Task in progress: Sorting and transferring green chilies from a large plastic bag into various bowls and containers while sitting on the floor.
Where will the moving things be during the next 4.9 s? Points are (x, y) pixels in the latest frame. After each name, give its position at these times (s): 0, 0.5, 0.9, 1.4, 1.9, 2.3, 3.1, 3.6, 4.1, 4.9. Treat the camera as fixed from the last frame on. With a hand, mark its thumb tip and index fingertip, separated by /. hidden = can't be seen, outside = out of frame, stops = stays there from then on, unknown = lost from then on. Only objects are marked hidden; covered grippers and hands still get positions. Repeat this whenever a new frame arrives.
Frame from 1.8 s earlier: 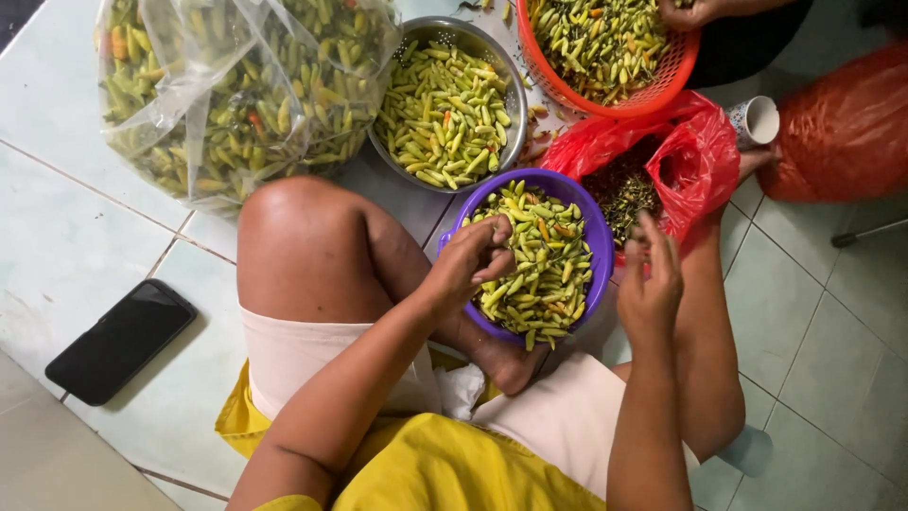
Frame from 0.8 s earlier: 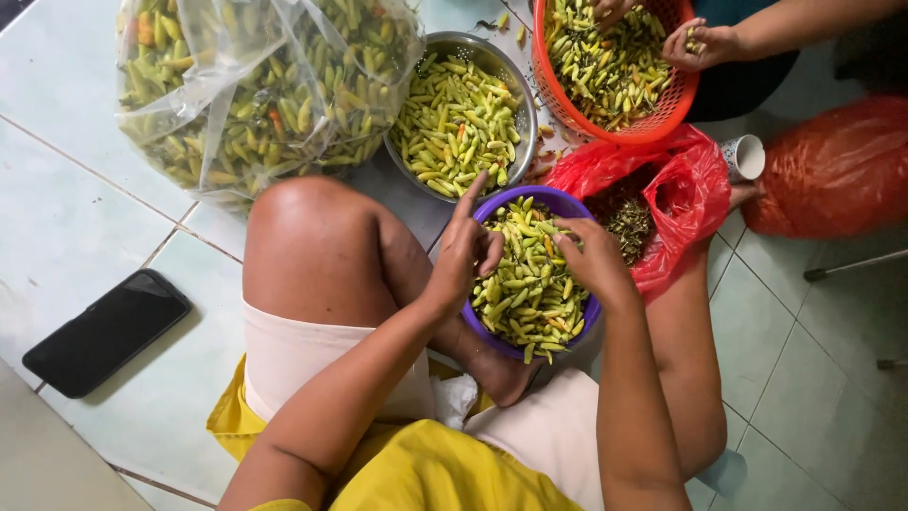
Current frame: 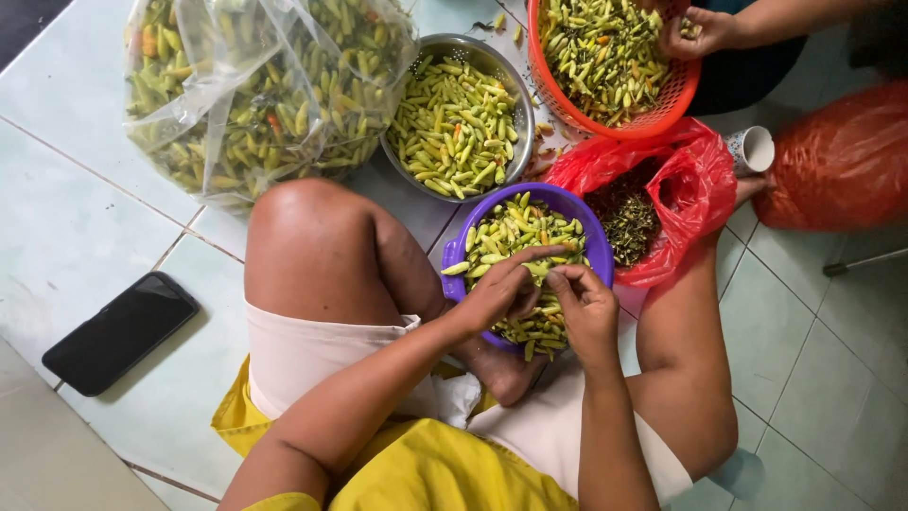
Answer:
pale green chili: (558, 270) (492, 231) (467, 205) hidden hidden hidden hidden hidden hidden hidden
pale green chili: hidden hidden hidden (562, 201) (525, 242) (544, 251) (501, 197) hidden hidden hidden
yellow-orange chili: hidden hidden hidden hidden hidden hidden hidden hidden (537, 242) (547, 259)
left hand: (526, 276)/(562, 252) (498, 241)/(513, 232) (465, 216)/(486, 197) (446, 176)/(452, 148) (522, 238)/(540, 228) (533, 245)/(543, 250) (492, 204)/(517, 214) (500, 221)/(523, 230) (533, 250)/(537, 270) (532, 251)/(548, 266)
right hand: (548, 274)/(545, 270) (590, 252)/(592, 241) (525, 203)/(537, 196) (579, 199)/(576, 191) (530, 259)/(530, 242) (529, 271)/(523, 277) (614, 248)/(619, 218) (548, 246)/(557, 223) (555, 250)/(561, 239) (550, 274)/(554, 271)

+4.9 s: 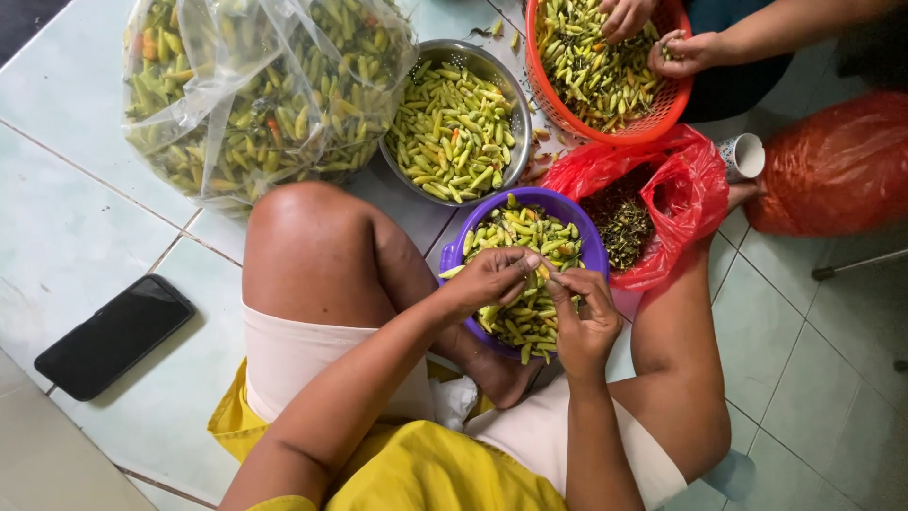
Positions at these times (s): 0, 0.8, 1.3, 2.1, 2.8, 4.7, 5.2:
left hand: (533, 258)/(548, 273) (534, 269)/(552, 268) (521, 261)/(535, 231) (475, 236)/(494, 189) (532, 285)/(541, 271) (495, 260)/(502, 220) (485, 253)/(483, 204)
right hand: (551, 280)/(555, 277) (568, 269)/(553, 242) (545, 268)/(543, 247) (542, 244)/(544, 222) (546, 274)/(551, 275) unknown

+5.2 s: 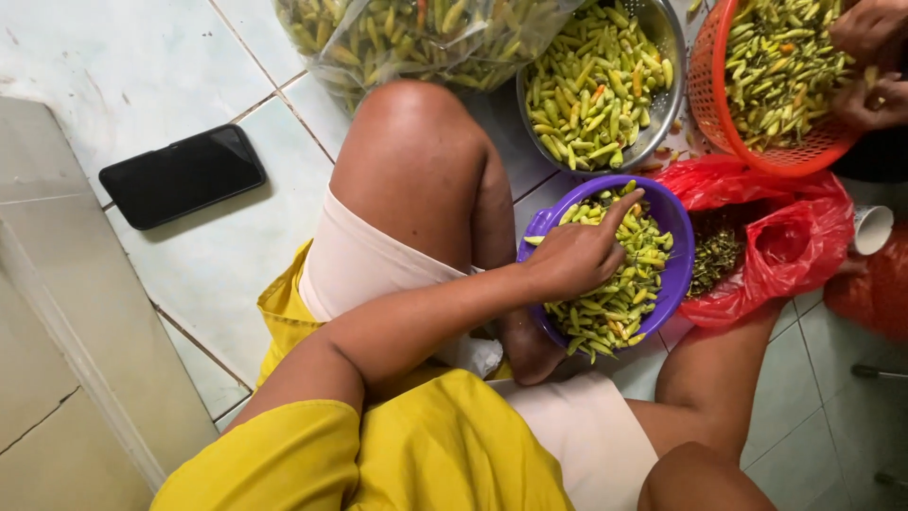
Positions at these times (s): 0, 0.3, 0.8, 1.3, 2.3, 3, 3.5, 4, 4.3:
small yellow-green chili: hidden hidden hidden hidden (691, 164) (690, 159) (682, 149) (686, 146) hidden
left hand: (610, 244)/(631, 191) (604, 236)/(615, 175) (612, 276)/(624, 262) (601, 271)/(575, 288) (616, 293)/(619, 294) (615, 288)/(620, 288) stops

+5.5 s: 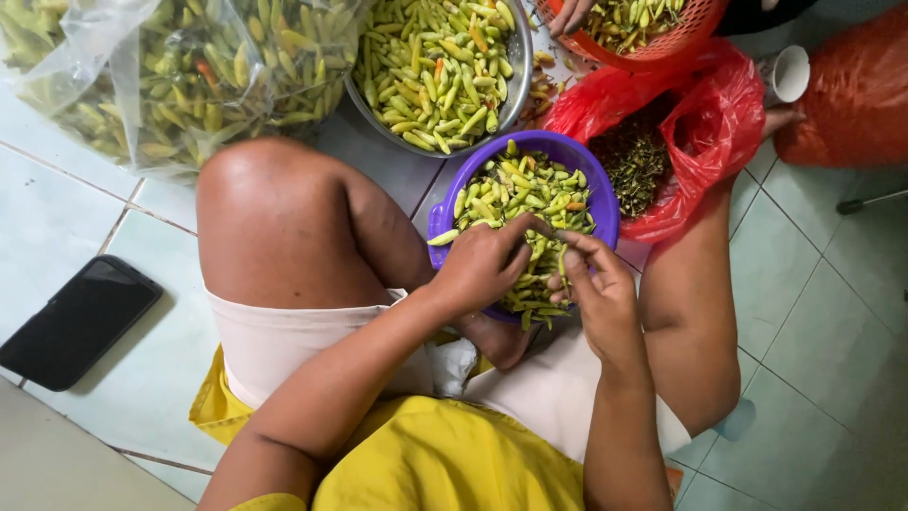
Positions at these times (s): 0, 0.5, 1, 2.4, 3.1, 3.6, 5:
left hand: (520, 245)/(540, 230) (516, 260)/(519, 252) (497, 258)/(504, 253) (450, 138)/(468, 129) (559, 233)/(566, 221) (530, 208)/(526, 214) (432, 58)/(453, 80)
right hand: (570, 256)/(564, 235) (540, 260)/(550, 248) (509, 254)/(516, 255) (629, 189)/(628, 177) (563, 235)/(561, 222) (560, 241)/(573, 238) (527, 199)/(519, 191)

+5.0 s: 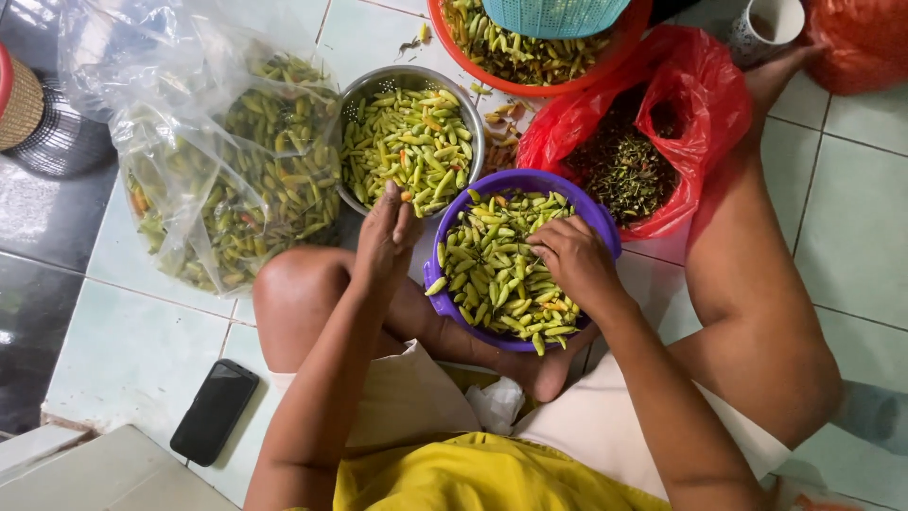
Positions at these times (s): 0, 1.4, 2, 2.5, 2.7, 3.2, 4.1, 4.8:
pale green chili: hidden (554, 263) (521, 260) hidden hidden hidden hidden hidden
left hand: (387, 188)/(406, 195) (532, 270)/(536, 268) (514, 267)/(517, 269) (493, 254)/(498, 254) (488, 252)/(491, 252) (398, 184)/(409, 179) (542, 219)/(561, 206) (502, 210)/(529, 213)
right hand: (536, 248)/(529, 243) (558, 269)/(561, 252) (538, 264)/(537, 259) (603, 216)/(610, 191) (538, 215)/(531, 201) (567, 232)/(562, 215) (560, 231)/(563, 218) (577, 218)/(568, 220)

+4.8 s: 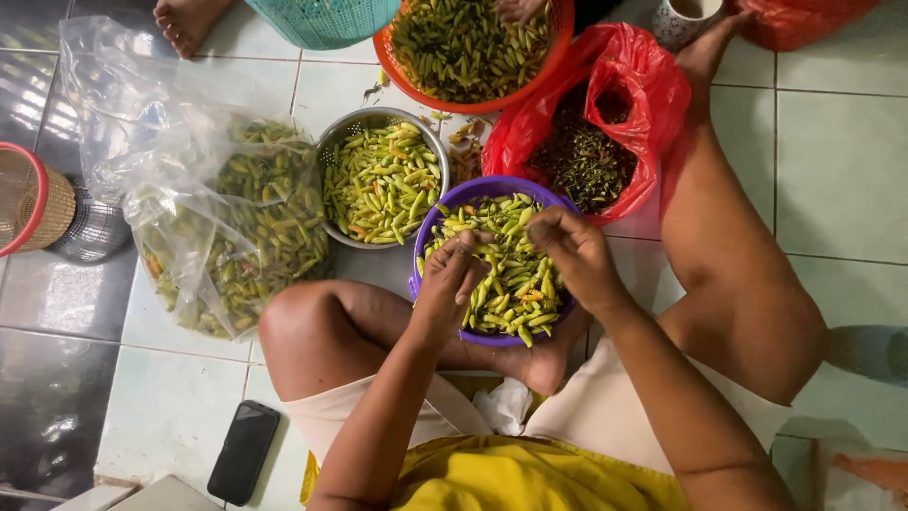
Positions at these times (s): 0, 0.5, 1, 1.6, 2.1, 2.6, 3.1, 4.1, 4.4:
left hand: (464, 235)/(491, 234) (415, 223)/(442, 206) (344, 212)/(349, 186) (473, 242)/(485, 220) (498, 241)/(501, 237) (491, 238)/(496, 241) (402, 223)/(408, 224) (497, 238)/(506, 231) (493, 231)/(501, 239)
right hand: (535, 232)/(528, 235) (517, 232)/(515, 219) (518, 258)/(513, 242) (539, 236)/(529, 209) (516, 240)/(513, 227) (554, 210)/(550, 213) (523, 250)/(522, 241) (516, 236)/(516, 232) (513, 235)/(511, 235)

